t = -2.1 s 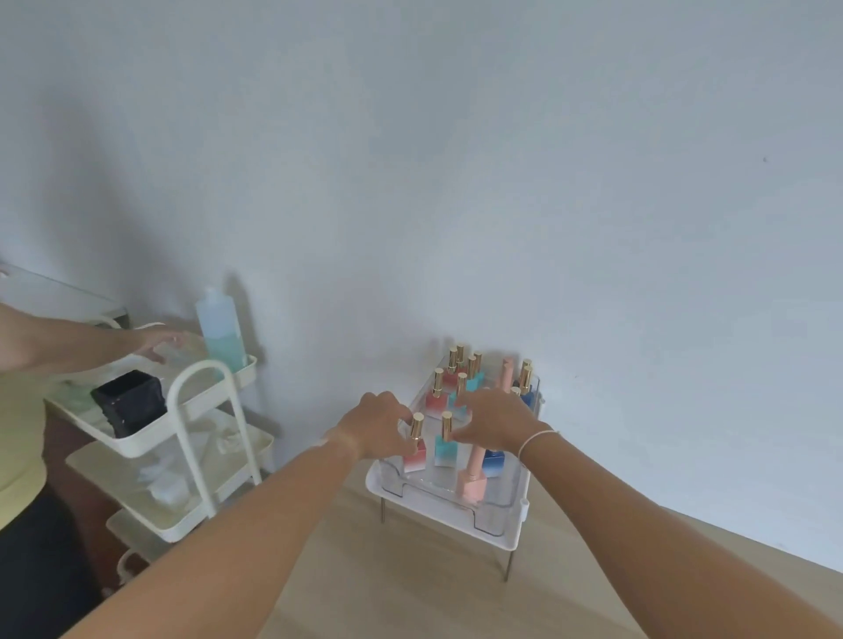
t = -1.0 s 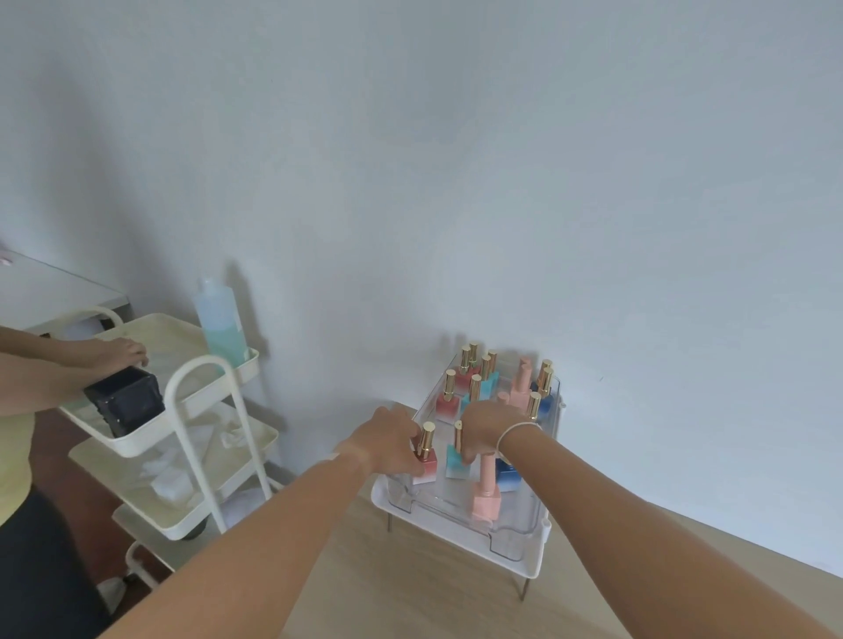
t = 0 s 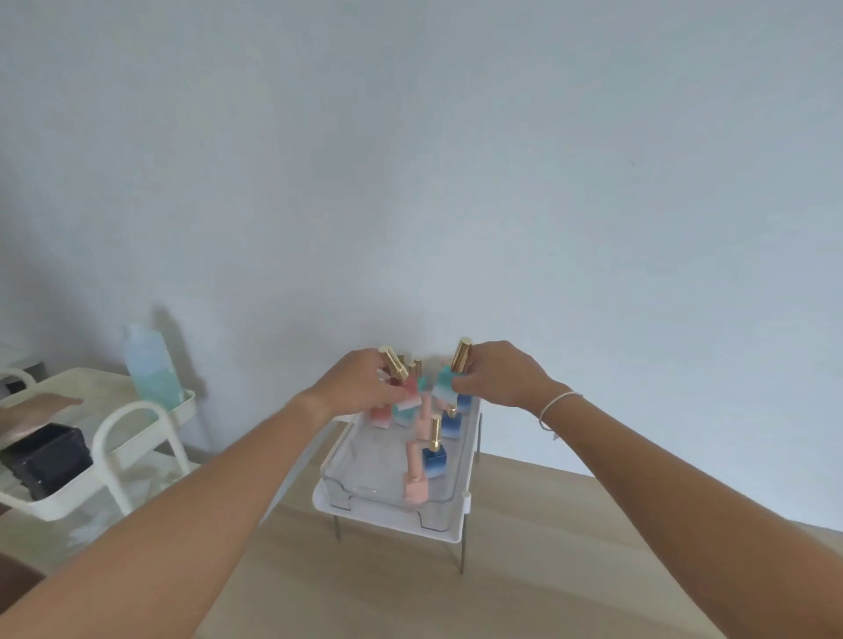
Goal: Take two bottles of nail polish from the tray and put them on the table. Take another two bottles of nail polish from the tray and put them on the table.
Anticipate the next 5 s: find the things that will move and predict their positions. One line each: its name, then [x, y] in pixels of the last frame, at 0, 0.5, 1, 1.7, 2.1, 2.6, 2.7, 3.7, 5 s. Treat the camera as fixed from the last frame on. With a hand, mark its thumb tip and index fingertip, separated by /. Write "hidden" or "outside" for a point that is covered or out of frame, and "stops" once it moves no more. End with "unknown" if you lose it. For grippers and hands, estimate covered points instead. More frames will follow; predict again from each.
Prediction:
red nail polish bottle with gold cap: [403, 381] [578, 555] [555, 632] [550, 625] stops
turquoise nail polish bottle with gold cap: [450, 377] [647, 580] outside stops
pink nail polish bottle with pink cap: [416, 482] [416, 482] [416, 482] [416, 482] [416, 482] [416, 482] [422, 484] [470, 430] outside
dark blue nail polish bottle with gold cap: [435, 453] [435, 453] [435, 453] [435, 453] [435, 453] [435, 453] [440, 457] [518, 424] outside
left hand: [405, 396]/[400, 391] [590, 569]/[567, 571] outside [557, 614]/[556, 576] [483, 504]/[489, 473] [409, 481]/[404, 458] [414, 483]/[410, 463] [470, 439]/[474, 434] outside
right hand: [457, 381]/[480, 389] [655, 591]/[649, 578] outside [633, 617]/[618, 581] [536, 472]/[526, 456] [448, 454]/[446, 433] [449, 456]/[444, 437] [520, 436]/[516, 428] outside

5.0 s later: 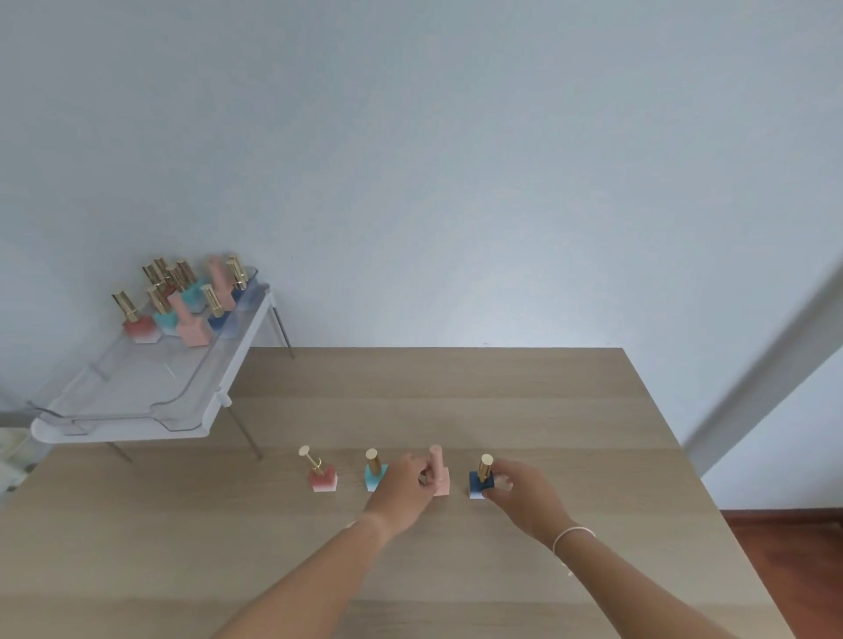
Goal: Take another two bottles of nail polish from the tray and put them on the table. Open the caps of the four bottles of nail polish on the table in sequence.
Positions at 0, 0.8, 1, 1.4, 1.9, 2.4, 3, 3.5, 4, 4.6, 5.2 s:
red nail polish bottle with gold cap: [320, 474] [320, 474] [320, 474] [320, 474] [319, 451] [280, 427] [270, 426] [268, 426] [257, 433] [252, 441] [266, 470]
pink nail polish bottle with pink cap: [439, 476] [419, 481] stops
dark blue nail polish bottle with gold cap: [482, 481] [455, 480] stops
left hand: [426, 480]/[433, 487] [366, 530]/[372, 519] [312, 527]/[316, 523] [308, 498]/[318, 466] [324, 459]/[321, 461] [295, 433]/[292, 435] [295, 430]/[299, 423] [297, 431]/[296, 428] [294, 435]/[294, 431] [297, 442]/[299, 436] [263, 534]/[271, 486]
right hand: [488, 489]/[478, 476] [414, 439]/[417, 414] [351, 453]/[350, 432] [310, 459]/[306, 439] [326, 435]/[312, 408] [308, 398]/[331, 410] [303, 404]/[331, 411] [307, 411]/[327, 411] [308, 409]/[334, 424] [312, 416]/[333, 423] [303, 437]/[325, 429]

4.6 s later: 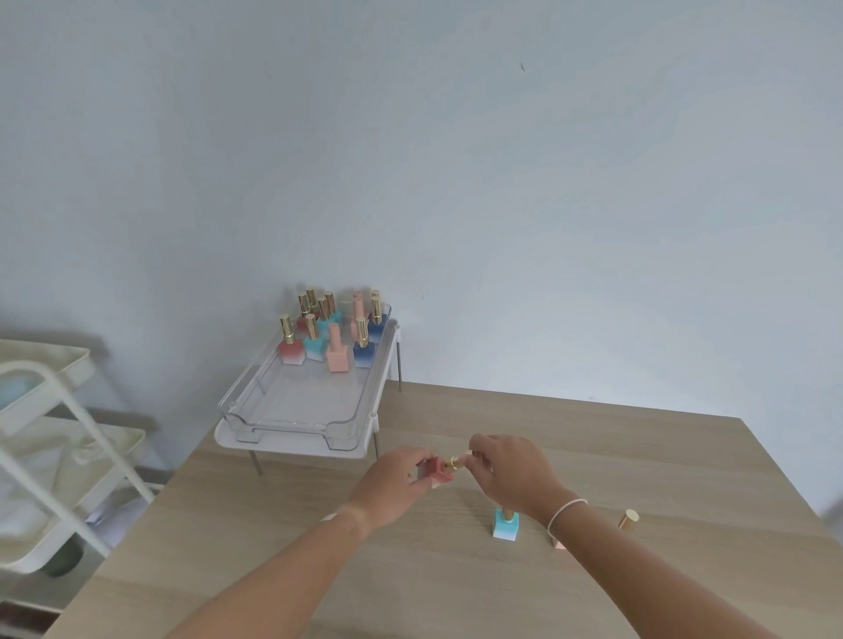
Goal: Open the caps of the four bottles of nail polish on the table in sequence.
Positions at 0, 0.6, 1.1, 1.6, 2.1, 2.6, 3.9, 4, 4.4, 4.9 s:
red nail polish bottle with gold cap: [441, 469] [446, 500] [445, 504] [448, 497] stops
turquoise nail polish bottle with gold cap: [506, 524] [506, 524] [506, 524] [506, 524] [514, 513] [515, 487] [512, 486] [512, 488] [510, 493] [512, 512]
left hand: [446, 476]/[444, 470] [393, 566]/[394, 518] [400, 565]/[402, 528] [500, 557]/[487, 504] [511, 524]/[507, 509] [511, 491]/[509, 481] [516, 491]/[513, 481] [515, 493]/[513, 482] [512, 497]/[509, 484] [505, 532]/[495, 496]
right hand: [462, 451]/[478, 461] [441, 471]/[455, 466] [440, 474]/[457, 472] [518, 469]/[529, 476] [543, 478]/[530, 462] [530, 459]/[535, 458] [530, 465]/[545, 474] [531, 470]/[538, 465] [526, 470]/[550, 490] [516, 482]/[524, 478]

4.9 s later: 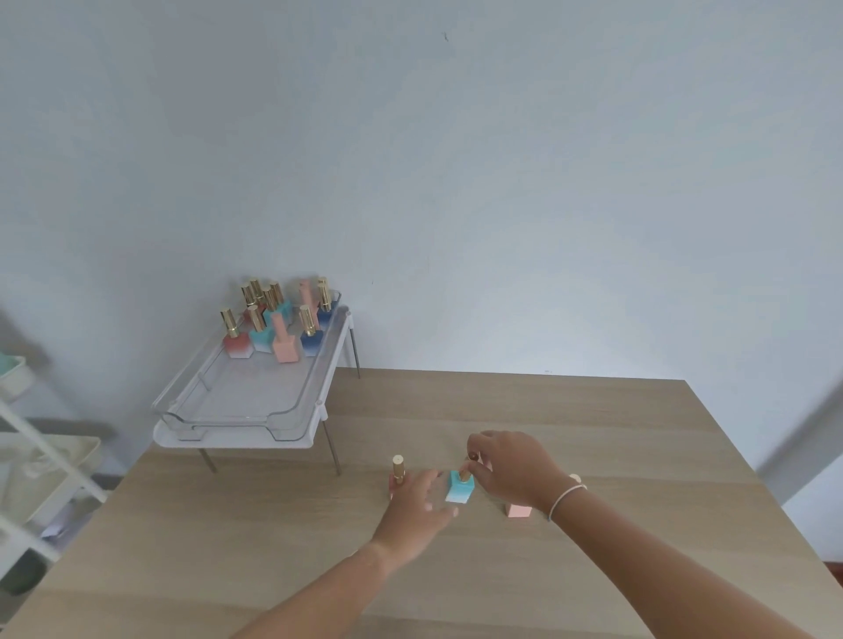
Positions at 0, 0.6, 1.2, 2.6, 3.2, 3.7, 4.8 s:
pink nail polish bottle with pink cap: [519, 509] [519, 509] [519, 509] [518, 460] [512, 457] [516, 451] [515, 485]
left hand: [455, 506]/[447, 473] [419, 563]/[412, 521] [510, 541]/[491, 491] [509, 466]/[505, 455] [506, 461]/[500, 454] [509, 455]/[502, 452] [474, 562]/[468, 520]
right hand: [463, 457]/[472, 453] [445, 460]/[453, 453] [512, 446]/[515, 443] [523, 431]/[527, 423] [519, 428]/[536, 439] [522, 433]/[530, 434] [501, 458]/[509, 454]

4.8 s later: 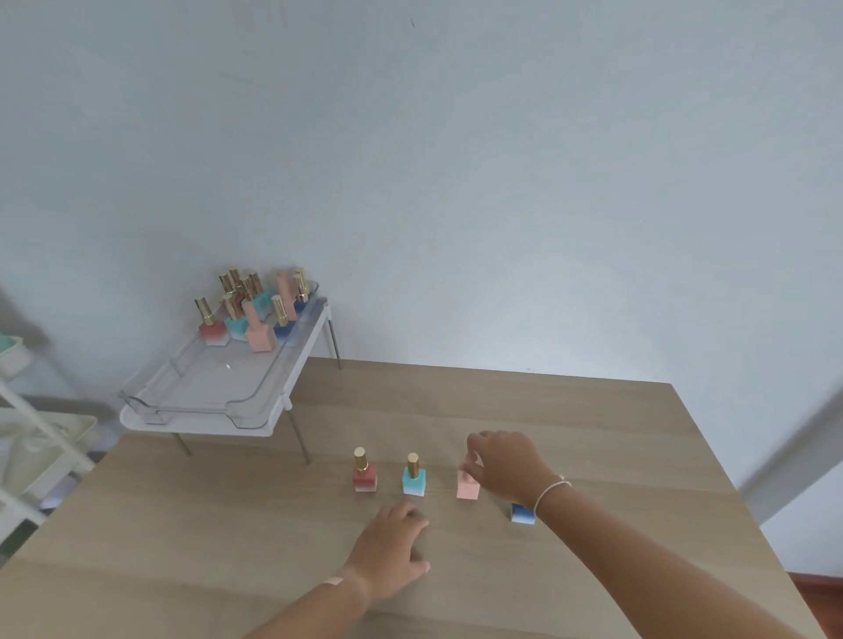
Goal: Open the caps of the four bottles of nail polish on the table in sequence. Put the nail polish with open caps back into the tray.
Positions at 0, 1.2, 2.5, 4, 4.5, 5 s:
dark blue nail polish bottle with gold cap: [523, 513] [539, 491] [544, 462] [541, 498] [533, 488] [533, 488]
left hand: [429, 556]/[429, 514] [539, 506]/[543, 501] [548, 468]/[545, 459] [505, 541]/[495, 496] [440, 497]/[443, 489] [366, 463]/[377, 451]
right hand: [462, 455]/[473, 451] [561, 473]/[545, 448] [562, 444]/[579, 453] [537, 466]/[542, 463] [506, 455]/[516, 441] [412, 458]/[413, 452]

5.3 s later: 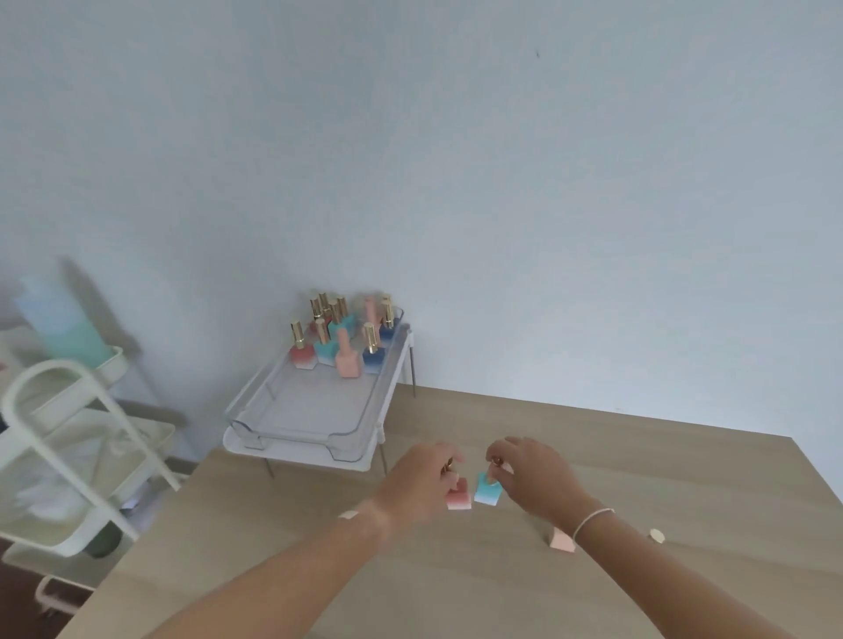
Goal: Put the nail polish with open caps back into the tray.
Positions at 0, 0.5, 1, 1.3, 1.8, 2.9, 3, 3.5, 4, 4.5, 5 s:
red nail polish bottle with gold cap: [457, 491] [297, 353] [283, 359] [294, 358] [303, 350] [310, 343] [309, 341] stops
turquoise nail polish bottle with gold cap: [489, 486] [355, 347] [308, 356] [315, 354] [320, 349] [327, 343] stops
pink nail polish bottle with pink cap: [562, 539] [562, 539] [562, 539] [562, 539] [562, 539] [562, 539] [562, 539] [562, 539] [562, 539] [565, 530] [535, 455]
dark blue nail polish bottle with gold cap: [655, 539] [655, 539] [655, 539] [655, 539] [655, 539] [655, 539] [655, 539] [655, 539] [655, 539] [642, 559] [589, 476]
left hand: [446, 468]/[460, 458] [291, 337]/[300, 318] [275, 347]/[290, 337] [282, 340]/[297, 328] [293, 332]/[307, 322] [301, 320]/[310, 307] [300, 317]/[307, 301] [379, 335]/[389, 325] [555, 489]/[568, 476] [564, 509]/[572, 508] [529, 439]/[532, 435]
right hand: [491, 462]/[486, 456] [365, 319]/[361, 318] [306, 335]/[313, 334] [312, 332]/[319, 328] [315, 320]/[321, 319] [318, 311]/[322, 307] [314, 308]/[319, 301] [423, 322]/[426, 316] [619, 478]/[615, 467] [656, 540]/[635, 517] [604, 456]/[588, 443]

